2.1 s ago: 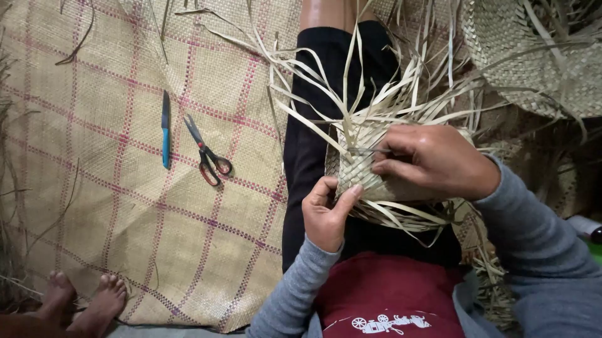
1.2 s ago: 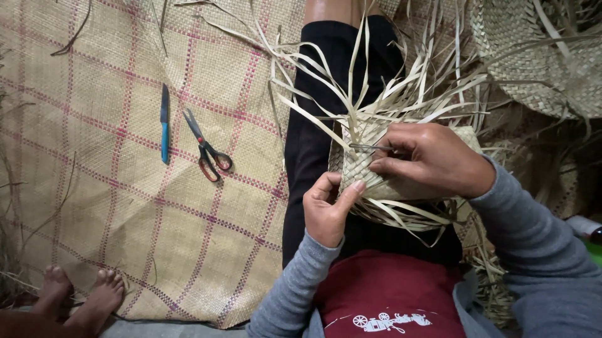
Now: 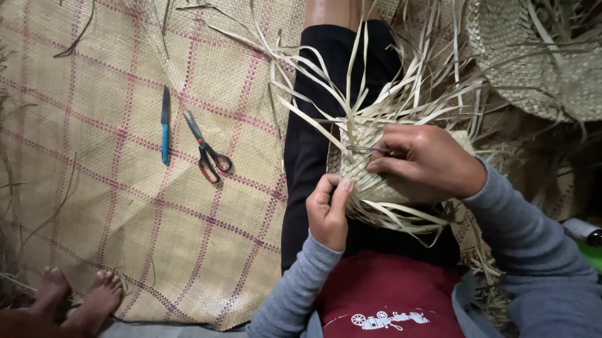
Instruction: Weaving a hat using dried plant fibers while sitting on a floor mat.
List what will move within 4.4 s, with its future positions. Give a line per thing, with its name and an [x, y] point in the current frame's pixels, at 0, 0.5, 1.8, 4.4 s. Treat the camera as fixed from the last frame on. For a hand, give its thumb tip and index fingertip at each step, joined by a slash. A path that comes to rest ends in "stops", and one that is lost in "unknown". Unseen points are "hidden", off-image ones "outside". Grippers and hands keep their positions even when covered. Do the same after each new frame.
left hand: [350, 180]/[353, 190] [342, 174]/[348, 187] [342, 173]/[347, 185] [320, 298]/[321, 291]

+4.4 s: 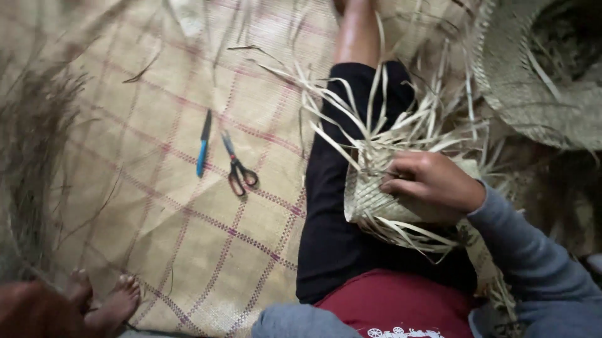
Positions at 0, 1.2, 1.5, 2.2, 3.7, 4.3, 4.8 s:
thin metal weaving tool: [384, 173] [368, 187] [370, 186] [367, 185] [371, 180] stops
left hand: [326, 337]/[328, 330] [357, 198]/[356, 205] [356, 197]/[357, 206] stops
right hand: [385, 191]/[392, 187] [377, 199]/[383, 195] stops

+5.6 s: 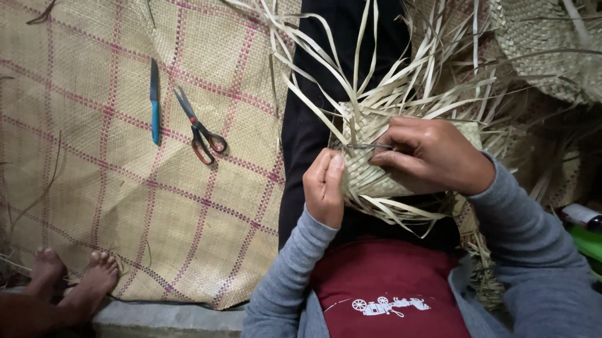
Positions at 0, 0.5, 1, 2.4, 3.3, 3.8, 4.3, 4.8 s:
thin metal weaving tool: [367, 146] [366, 147] [368, 144] [384, 128] [377, 161] [384, 158] stops
left hand: [340, 157]/[349, 172] [348, 160]/[351, 173] [338, 160]/[348, 175] [344, 162]/[348, 172] [342, 170]/[344, 155] [346, 170]/[347, 155] [347, 171]/[350, 157] [348, 172]/[352, 158]
right hand: [376, 160]/[382, 155] [376, 160]/[380, 155] [376, 158]/[381, 152] [380, 149]/[385, 129] [402, 167]/[390, 154] [411, 155]/[402, 149] [421, 158]/[402, 148] [415, 164]/[398, 151]

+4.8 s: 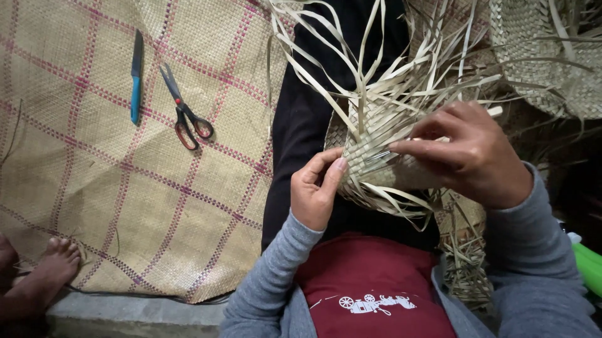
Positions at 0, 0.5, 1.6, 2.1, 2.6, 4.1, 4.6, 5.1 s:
thin metal weaving tool: [380, 154] [376, 156] [361, 153] [363, 157] hidden [375, 162] [364, 170] [362, 170]
long dried fiber strip: hidden hidden hidden hidden [253, 164] [359, 295] [356, 289] [356, 276]
left hand: [343, 167]/[347, 152] [340, 164]/[343, 150] [343, 169]/[335, 137] [348, 169]/[361, 170] [162, 121]/[167, 135] [347, 182]/[343, 175] stops
right hand: [410, 162]/[395, 148] [405, 165]/[387, 155] [385, 169]/[375, 151] [381, 150]/[378, 155] [386, 152]/[381, 151] [388, 162]/[378, 160] [380, 169]/[380, 164] [380, 168]/[379, 162]

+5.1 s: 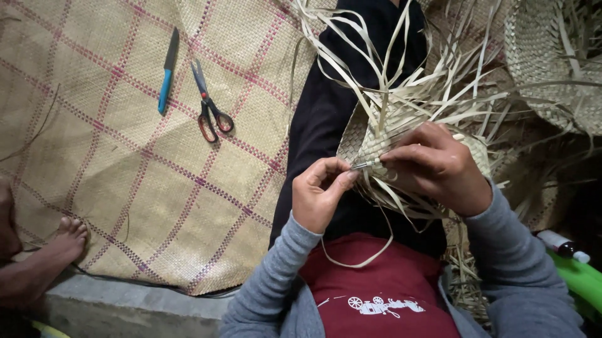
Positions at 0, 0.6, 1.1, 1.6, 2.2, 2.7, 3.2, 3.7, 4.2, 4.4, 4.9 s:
partly woven straw hat: [411, 150] [411, 151] [414, 152] [412, 155] [413, 157] [417, 162] [412, 167] [421, 164] [421, 166] [424, 167] [425, 167]
thin metal weaving tool: [369, 164] [371, 163] [371, 163] [376, 164] [383, 168] [392, 171] [431, 155] [464, 154] [506, 154] [507, 154] [551, 129]
long dried fiber strip: [356, 267] [361, 255] [358, 254] [347, 273] [345, 276] [352, 279] [353, 272] [359, 271] [361, 269] [361, 272] [366, 271]
left hand: [355, 173]/[350, 168] [365, 170]/[357, 160] [364, 173]/[356, 157] [361, 175]/[359, 164] [359, 178]/[361, 177] [360, 182]/[364, 181] [350, 182]/[355, 182] [366, 185]/[363, 187] [369, 186]/[366, 190] [368, 186]/[365, 192] [368, 183]/[364, 186]
right hand: [387, 164]/[386, 158] [390, 162]/[383, 158] [389, 165]/[383, 158] [399, 169]/[389, 161] [397, 187]/[392, 168] [407, 188]/[402, 170] [442, 163]/[445, 154] [491, 166]/[482, 148] [525, 162]/[522, 154] [523, 161]/[524, 154] [521, 169]/[526, 144]

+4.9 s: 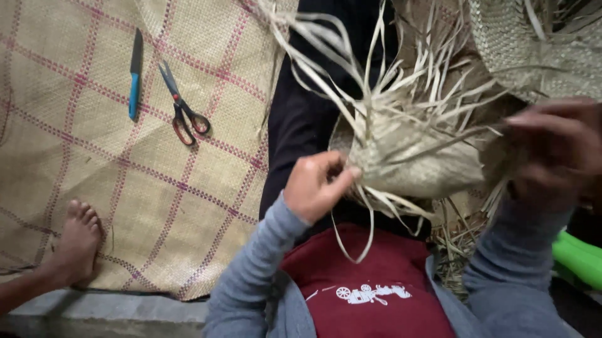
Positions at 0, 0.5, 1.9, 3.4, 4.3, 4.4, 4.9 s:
thin metal weaving tool: [533, 106] [598, 64] [366, 166] [439, 129] [389, 151] [389, 153] [376, 158]
long dried fiber strip: [357, 261] [352, 257] [339, 252] [370, 171] [475, 102] [479, 105] [475, 91]
left hand: [353, 172]/[350, 176] [350, 172]/[347, 175] [347, 177]/[356, 166] [349, 163]/[346, 173] [351, 163]/[351, 173] [351, 161]/[352, 171] [351, 155]/[353, 165]
right hand: [506, 149]/[509, 123] [576, 99]/[587, 88] [388, 172]/[379, 157] [448, 130]/[457, 119] [388, 162]/[398, 149] [387, 160]/[400, 148] [379, 159]/[387, 142]

